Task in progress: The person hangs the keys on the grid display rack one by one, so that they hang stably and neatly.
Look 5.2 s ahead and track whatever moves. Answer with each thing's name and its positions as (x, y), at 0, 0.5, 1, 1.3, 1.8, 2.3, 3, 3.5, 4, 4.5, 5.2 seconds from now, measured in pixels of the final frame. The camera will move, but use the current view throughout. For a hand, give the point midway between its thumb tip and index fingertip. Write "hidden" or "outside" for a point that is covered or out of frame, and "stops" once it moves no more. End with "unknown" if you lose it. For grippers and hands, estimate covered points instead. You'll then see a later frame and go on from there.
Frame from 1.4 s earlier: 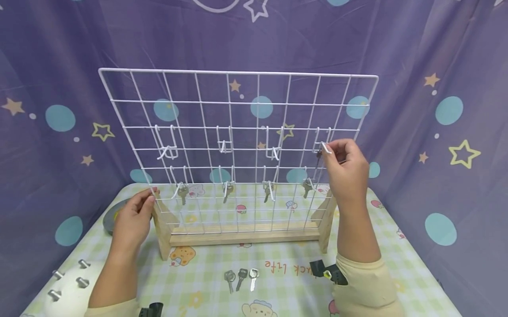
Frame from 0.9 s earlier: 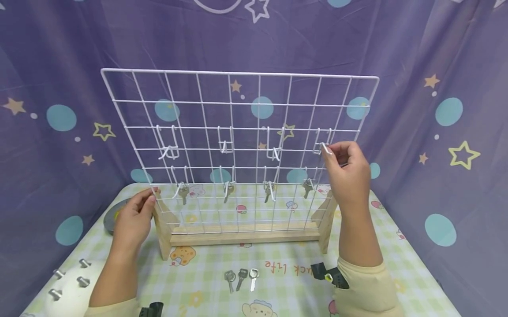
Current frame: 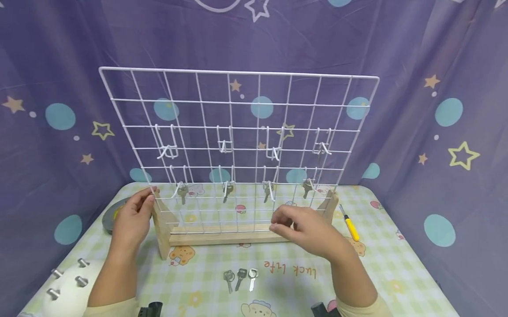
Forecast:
metal key with ring: (252, 278) (252, 278) (252, 278) (251, 282) (250, 283) (253, 277) (243, 258) (245, 264) (254, 260) (267, 224) (275, 177)
right hand: (265, 228) (248, 251) (242, 266) (242, 274) (247, 279) (249, 264) (239, 252) (238, 255) (245, 248) (265, 210) (276, 163)

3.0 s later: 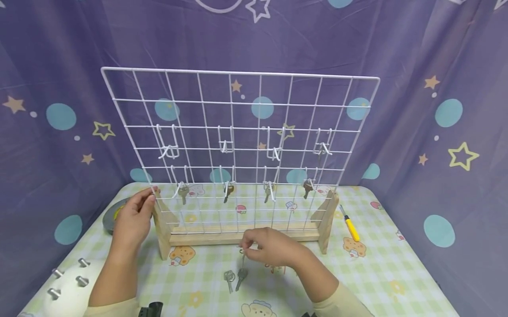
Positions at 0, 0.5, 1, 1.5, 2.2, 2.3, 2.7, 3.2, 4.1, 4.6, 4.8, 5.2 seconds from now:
metal key with ring: (244, 258) (246, 263) (255, 259) (268, 223) (276, 177) (277, 176) (276, 175) (274, 168) (275, 161) stops
right hand: (239, 252) (238, 255) (245, 248) (265, 210) (276, 163) (276, 161) (275, 161) (273, 158) (274, 156) (272, 179) (256, 214) (235, 242)

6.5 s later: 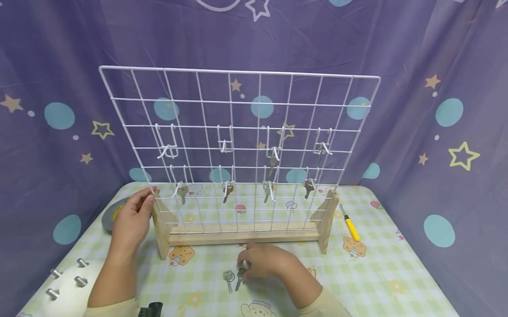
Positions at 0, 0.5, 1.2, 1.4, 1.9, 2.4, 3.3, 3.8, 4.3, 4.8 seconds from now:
square-headed metal key with ring: (240, 277) (241, 283) (243, 266) (244, 260) (246, 254) (244, 252) (234, 223) (236, 198) (223, 177) (221, 167)
right hand: (235, 274) (240, 282) (240, 265) (238, 255) (236, 244) (234, 242) (229, 211) (231, 183) (219, 161) (217, 151)

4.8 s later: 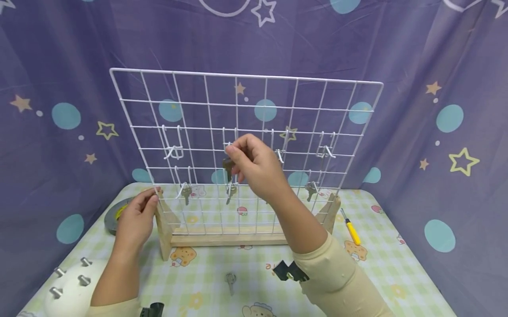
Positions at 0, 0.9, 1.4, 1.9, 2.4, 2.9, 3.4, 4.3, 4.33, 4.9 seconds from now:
square-headed metal key with ring: (228, 168) (228, 163) (228, 160) stops
right hand: (223, 152) (224, 153) (226, 150) (227, 151) (221, 168) (214, 234) (218, 261) (222, 270) (222, 270) (222, 280)

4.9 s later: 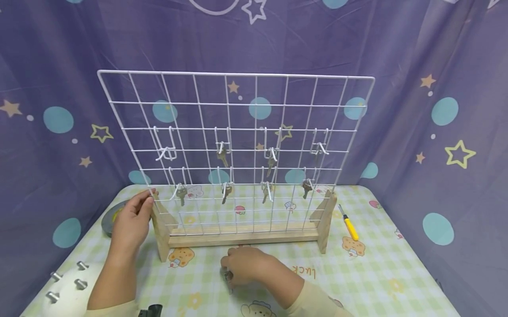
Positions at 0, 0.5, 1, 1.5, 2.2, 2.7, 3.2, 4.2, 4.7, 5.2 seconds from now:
round-headed metal key with ring: (229, 280) (229, 281) (229, 281) (229, 282) (233, 286) (236, 284) (232, 274) (217, 254) (203, 245) (184, 222)
right hand: (220, 280) (225, 286) (227, 286) (226, 285) (226, 278) (232, 277) (224, 267) (200, 245) (189, 235) (172, 206)

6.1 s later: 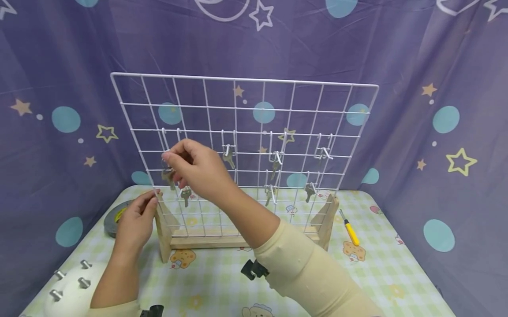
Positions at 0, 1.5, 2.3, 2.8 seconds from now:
round-headed metal key with ring: (167, 178) (176, 165) stops
right hand: (159, 159) (171, 155) (172, 176) (208, 234)

